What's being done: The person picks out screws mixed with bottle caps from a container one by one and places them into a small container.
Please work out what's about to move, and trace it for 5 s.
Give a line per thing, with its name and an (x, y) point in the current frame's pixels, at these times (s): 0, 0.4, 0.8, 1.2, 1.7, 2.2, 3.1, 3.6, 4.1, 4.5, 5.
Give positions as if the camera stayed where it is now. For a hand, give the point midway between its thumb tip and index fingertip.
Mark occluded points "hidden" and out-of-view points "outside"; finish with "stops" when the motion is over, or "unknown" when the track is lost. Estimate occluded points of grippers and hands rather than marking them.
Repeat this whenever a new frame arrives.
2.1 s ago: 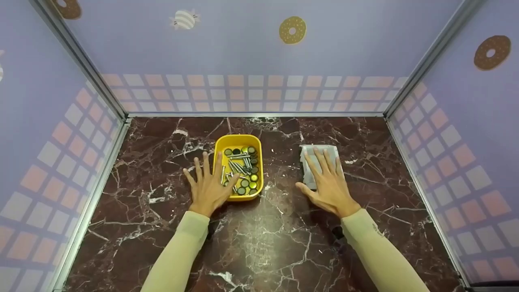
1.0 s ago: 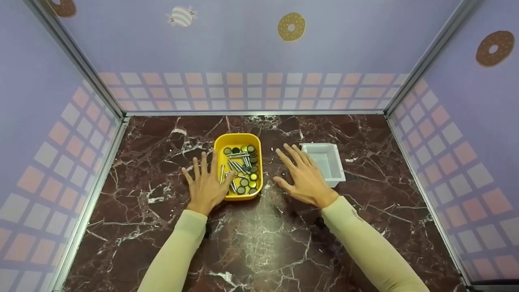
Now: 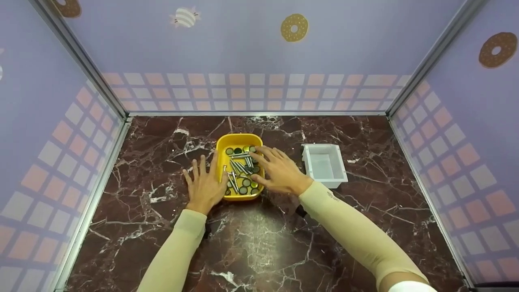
silver metal screw: hidden hidden hidden hidden hidden hidden hidden (240, 166) (242, 162) (246, 161) (260, 160)
right hand: (248, 161) (240, 159) (236, 156) (234, 157) (236, 157) (235, 156) (242, 164) (241, 164) (238, 159) (243, 157) (255, 158)

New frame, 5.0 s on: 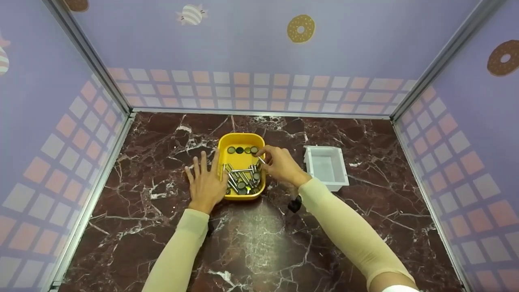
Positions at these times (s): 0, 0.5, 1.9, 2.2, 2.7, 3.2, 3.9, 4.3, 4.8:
silver metal screw: (261, 160) (279, 158) (319, 161) (320, 168) hidden hidden hidden (325, 170) (325, 170)
right hand: (256, 158) (275, 154) (314, 156) (315, 161) (315, 156) (304, 148) (270, 150) (254, 157) (236, 165)

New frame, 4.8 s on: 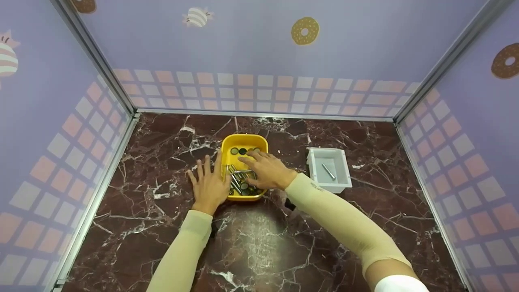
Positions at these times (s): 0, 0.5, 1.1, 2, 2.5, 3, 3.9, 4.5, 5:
silver metal screw: hidden hidden hidden hidden (246, 170) (252, 169) (265, 166) (282, 164) (303, 161)
right hand: (240, 166) (237, 174) (238, 170) (242, 167) (243, 166) (248, 169) (261, 164) (278, 161) (299, 157)

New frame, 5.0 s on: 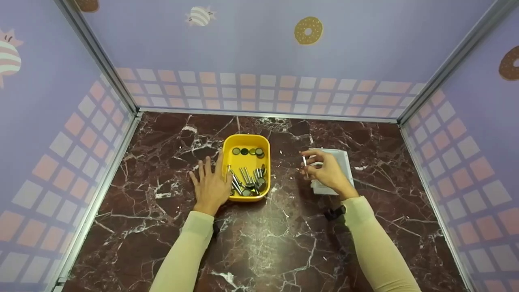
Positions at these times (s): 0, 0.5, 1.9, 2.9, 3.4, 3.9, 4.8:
silver metal screw: (305, 162) (319, 161) hidden (329, 179) stops
right hand: (301, 158) (315, 156) (303, 157) (246, 165) (232, 169) (235, 174) (242, 165)

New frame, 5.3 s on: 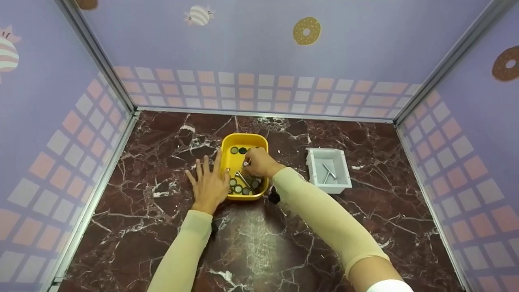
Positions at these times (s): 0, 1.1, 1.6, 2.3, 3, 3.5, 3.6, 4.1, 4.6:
silver metal screw: (247, 163) (258, 163) (268, 162) (285, 158) (305, 157) (315, 157) (317, 159) (320, 163) (320, 168)
right hand: (242, 164) (253, 159) (266, 159) (282, 157) (302, 156) (311, 155) (313, 155) (317, 159) (316, 163)

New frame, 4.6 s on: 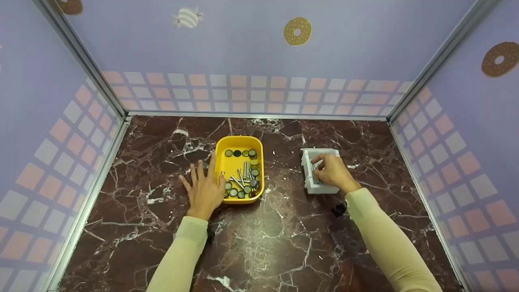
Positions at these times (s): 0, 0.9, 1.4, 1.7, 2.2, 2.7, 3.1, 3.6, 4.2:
right hand: (311, 164) (307, 159) (281, 163) (263, 164) (241, 164) (238, 167) (233, 175) stops

